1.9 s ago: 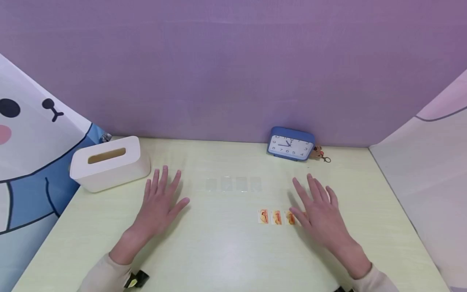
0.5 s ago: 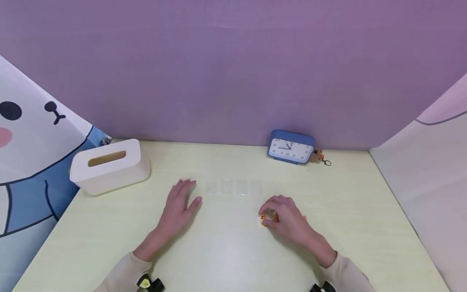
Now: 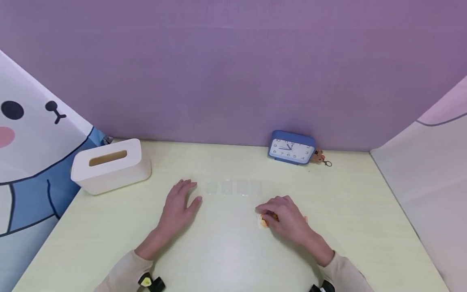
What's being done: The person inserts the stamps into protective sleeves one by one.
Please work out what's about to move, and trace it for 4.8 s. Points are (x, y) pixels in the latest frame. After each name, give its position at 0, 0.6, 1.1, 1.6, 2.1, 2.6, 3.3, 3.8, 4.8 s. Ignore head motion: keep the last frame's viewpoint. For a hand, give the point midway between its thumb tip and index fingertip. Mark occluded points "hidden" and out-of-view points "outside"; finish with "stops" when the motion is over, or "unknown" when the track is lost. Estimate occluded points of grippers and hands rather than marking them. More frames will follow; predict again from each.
orange and yellow stamp: (263, 222) (258, 221) (257, 214) (256, 214) (257, 212) (257, 212) (251, 206) (252, 200) (251, 201)
clear plastic sleeve: (212, 187) (212, 187) (212, 187) (212, 187) (212, 187) (212, 186) (228, 189) (238, 195) (238, 198)
left hand: (197, 192) (199, 192) (205, 190) (208, 190) (208, 190) (208, 187) (224, 190) (234, 199) (235, 202)
right hand: (259, 215) (259, 216) (260, 211) (258, 211) (260, 210) (260, 209) (255, 204) (255, 196) (253, 202)

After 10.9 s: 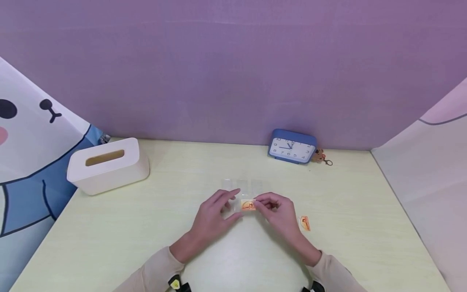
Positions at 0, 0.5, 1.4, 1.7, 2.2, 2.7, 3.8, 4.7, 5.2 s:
orange and yellow stamp: (248, 205) (246, 205) (244, 203) (243, 203) (243, 203) (242, 204) (245, 206) (246, 213) (238, 206)
clear plastic sleeve: (237, 205) (238, 205) (238, 203) (239, 203) (239, 203) (239, 204) (243, 206) (245, 213) (238, 206)

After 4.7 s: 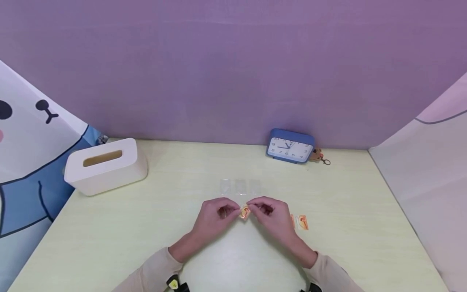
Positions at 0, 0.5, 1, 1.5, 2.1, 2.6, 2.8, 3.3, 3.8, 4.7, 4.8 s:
orange and yellow stamp: (244, 213) (237, 206) (219, 196) (211, 189) (210, 185) stops
clear plastic sleeve: (244, 213) (236, 206) (218, 196) (211, 189) stops
left hand: (240, 212) (231, 207) (213, 198) (204, 191) (203, 187) (203, 186) (203, 186) (204, 186) (202, 183) stops
right hand: (247, 207) (255, 205) (269, 204) (276, 207) (278, 208) (278, 208) (278, 209) (277, 213) (273, 218) stops

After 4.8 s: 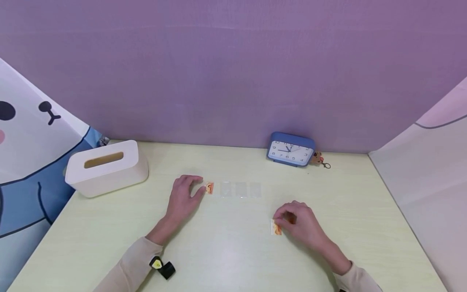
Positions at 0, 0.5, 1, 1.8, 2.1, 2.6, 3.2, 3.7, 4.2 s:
orange and yellow stamp: (276, 228) (277, 223) (274, 220) (273, 213) (270, 214) (270, 213) (270, 213) (267, 210) (266, 211)
clear plastic sleeve: (225, 189) (225, 189) (225, 189) (225, 189) (225, 189) (227, 191) (228, 191) (235, 199) (235, 201)
left hand: (202, 185) (203, 185) (209, 188) (220, 186) (223, 188) (225, 192) (227, 191) (232, 200) (229, 204)
right hand: (274, 221) (274, 218) (275, 216) (276, 210) (274, 210) (274, 210) (274, 209) (272, 207) (270, 208)

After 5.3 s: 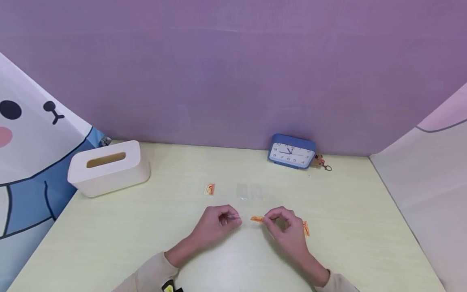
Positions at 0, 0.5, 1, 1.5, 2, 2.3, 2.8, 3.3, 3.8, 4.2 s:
orange and yellow stamp: (258, 218) (256, 220) (255, 224) (255, 225) (251, 226) (251, 223) (250, 218) (250, 219) (246, 218) (244, 215)
right hand: (263, 220) (262, 221) (259, 223) (259, 225) (255, 224) (255, 222) (254, 217) stops

